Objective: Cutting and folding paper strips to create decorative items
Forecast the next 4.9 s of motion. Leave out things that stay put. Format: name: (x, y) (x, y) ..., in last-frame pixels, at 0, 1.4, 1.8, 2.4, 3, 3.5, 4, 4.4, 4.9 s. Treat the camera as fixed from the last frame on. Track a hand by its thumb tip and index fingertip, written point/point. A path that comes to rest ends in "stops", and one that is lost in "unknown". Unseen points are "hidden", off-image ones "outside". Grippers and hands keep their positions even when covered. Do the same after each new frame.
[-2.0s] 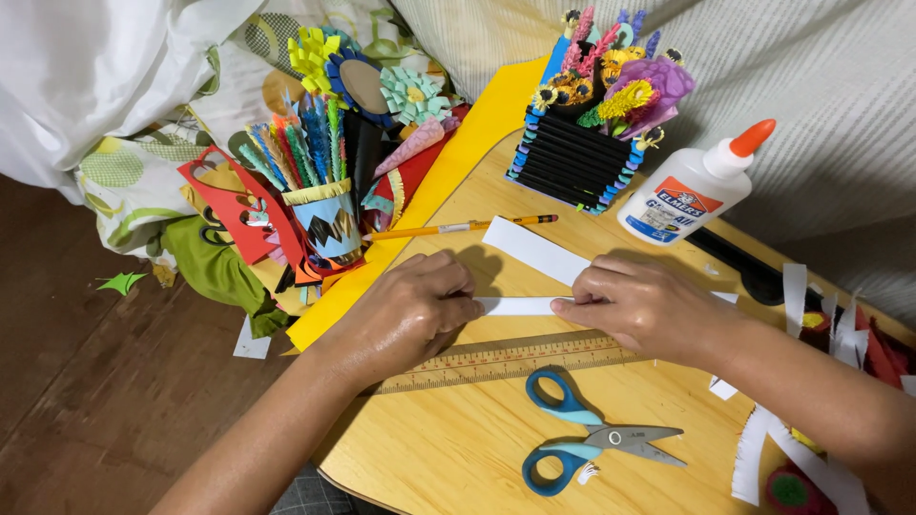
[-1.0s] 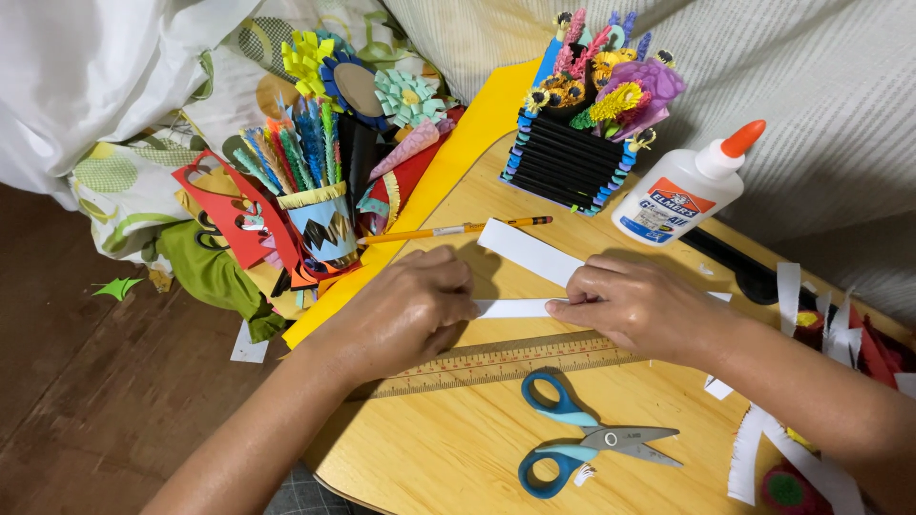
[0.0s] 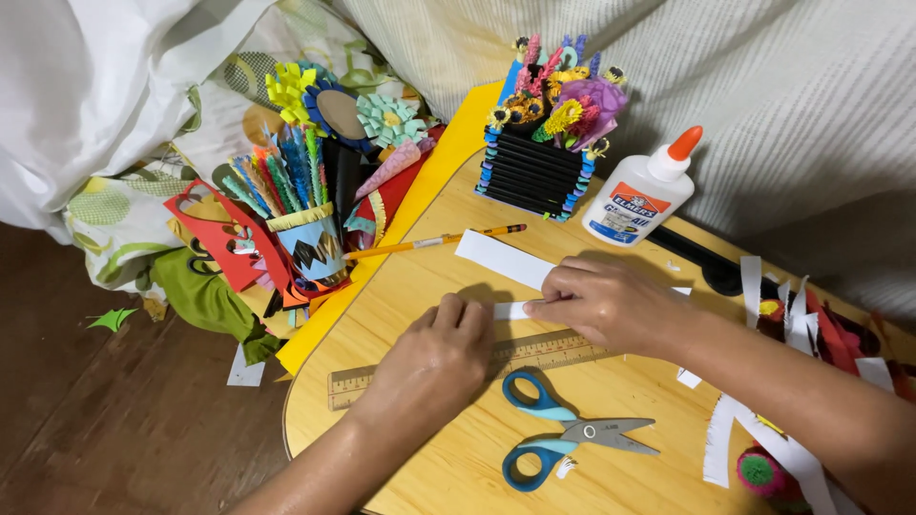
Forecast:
left hand: (477, 338)/(482, 309) (454, 339)/(464, 314) (455, 342)/(473, 301) (455, 343)/(473, 303) (448, 344)/(451, 314) (485, 342)/(496, 317) stops
right hand: (544, 304)/(529, 311) (546, 304)/(536, 315) (549, 307)/(533, 307) (536, 310)/(540, 311) (539, 308)/(532, 310) (547, 303)/(532, 301) (565, 303)/(553, 310) (558, 304)/(563, 315) (552, 307)/(560, 314)

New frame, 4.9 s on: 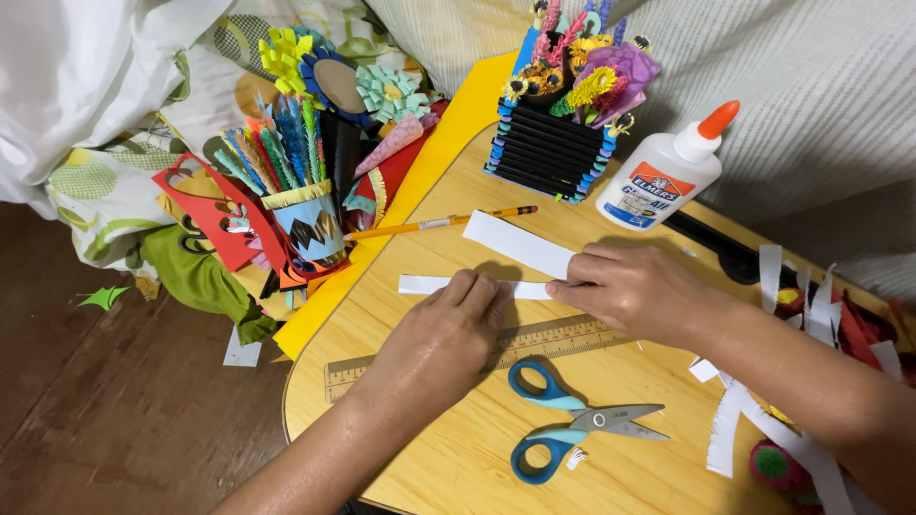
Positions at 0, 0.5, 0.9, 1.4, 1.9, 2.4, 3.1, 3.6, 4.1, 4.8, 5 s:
narrow folded white paper strip: (532, 290) (532, 290) (532, 291) (523, 285) (547, 292) (540, 287) (545, 288) stops
left hand: (492, 322)/(499, 302) (494, 325)/(498, 303) (491, 327)/(501, 302) (509, 333)/(517, 293) (504, 325)/(520, 294) (502, 323)/(518, 294) (508, 321)/(522, 292) (510, 326)/(531, 289) stops
right hand: (558, 290)/(566, 298) (564, 289)/(563, 294) (571, 289)/(563, 297) (562, 287)/(544, 293) (579, 284)/(571, 290) (576, 286)/(565, 291) (583, 290)/(573, 287) (595, 289)/(573, 290) (595, 287)/(582, 286) (589, 289)/(584, 288) (587, 294)/(579, 291)

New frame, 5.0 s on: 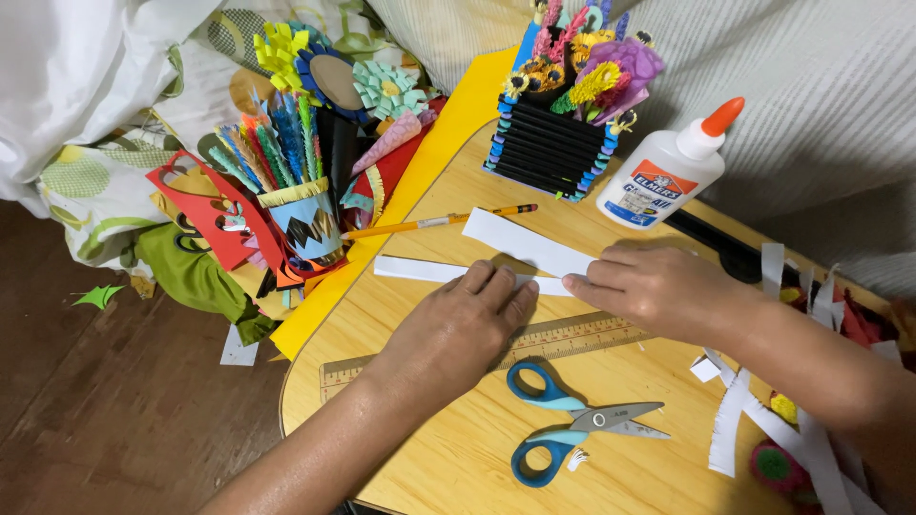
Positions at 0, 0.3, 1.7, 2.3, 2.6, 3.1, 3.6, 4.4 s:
narrow folded white paper strip: (550, 286) (549, 288) (549, 291) (549, 291) (549, 293) (469, 274) (477, 275) (476, 275)
left hand: (508, 327)/(528, 292) (509, 322)/(527, 291) (514, 320)/(527, 293) (518, 316)/(528, 295) (520, 323)/(525, 297) (537, 315)/(537, 301) (535, 321)/(536, 302) (528, 333)/(534, 308)
right hand: (587, 291)/(578, 289) (587, 293)/(574, 288) (578, 295)/(578, 296) (577, 301)/(576, 300) (573, 305)/(577, 304) (560, 305)/(571, 308) (582, 300)/(574, 303) (579, 308)/(574, 305)

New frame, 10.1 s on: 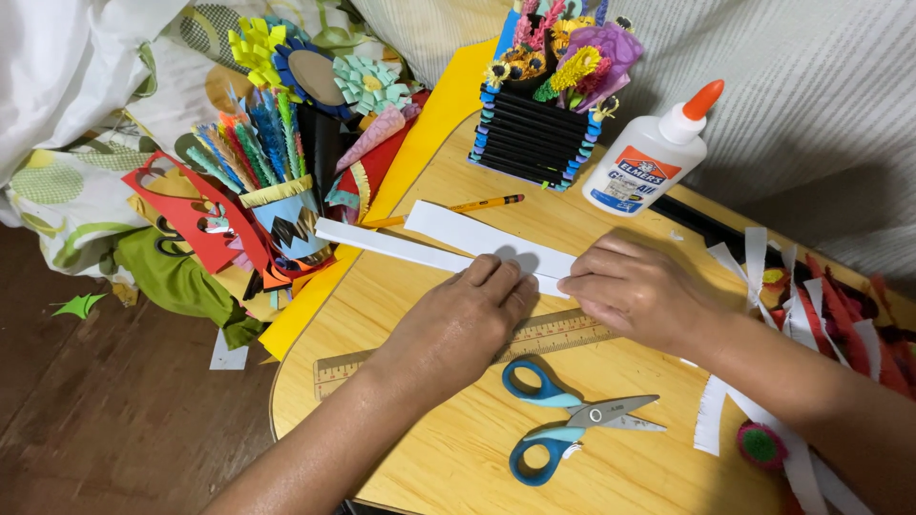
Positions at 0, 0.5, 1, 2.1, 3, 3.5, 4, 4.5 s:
narrow folded white paper strip: (459, 265) (448, 259) (488, 274) (730, 329) (836, 396) (837, 398) (867, 409) (882, 418)
left hand: (512, 313)/(532, 282) (514, 304)/(528, 285) (454, 270)/(457, 254) (524, 193)/(551, 183) (647, 299)/(645, 285) (572, 323)/(568, 332) (517, 464)/(555, 422) (512, 406)/(527, 403)
right hand: (574, 283)/(571, 295) (589, 289)/(573, 296) (590, 300)/(577, 300) (762, 319)/(657, 294) (687, 329)/(686, 295) (679, 322)/(680, 302) (684, 317)/(687, 297) (683, 322)/(690, 308)

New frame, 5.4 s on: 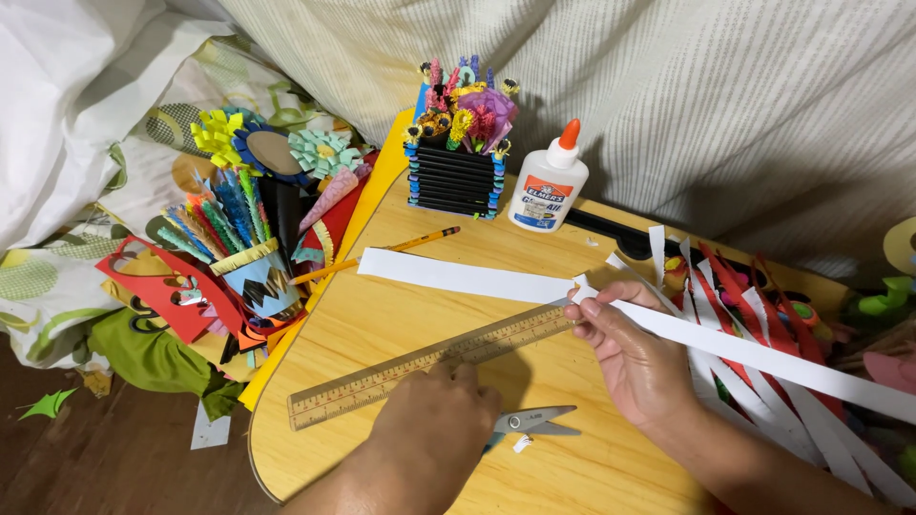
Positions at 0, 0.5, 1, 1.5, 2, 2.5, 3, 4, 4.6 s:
narrow folded white paper strip: (744, 352) (751, 348) (752, 354) (769, 358) (762, 356) (769, 363) (768, 364) (763, 356) (761, 356)
blue-handled scissors: (507, 422) (506, 277) (550, 285) (569, 319) (572, 323) (575, 328) (572, 324) (574, 331) (573, 334)
left hand: (462, 433)/(476, 407) (494, 343)/(502, 297) (569, 334)/(566, 284) (569, 374)/(569, 325) (558, 376)/(575, 321) (560, 384)/(559, 333) (551, 372)/(559, 332) (552, 385)/(579, 326) (551, 383)/(554, 355)
right hand: (589, 307)/(605, 303) (604, 294)/(618, 289) (598, 300)/(612, 274) (609, 292)/(628, 276) (608, 295)/(627, 279) (619, 308)/(639, 293) (616, 307)/(637, 291) (614, 303)/(630, 288) (614, 300)/(630, 288)

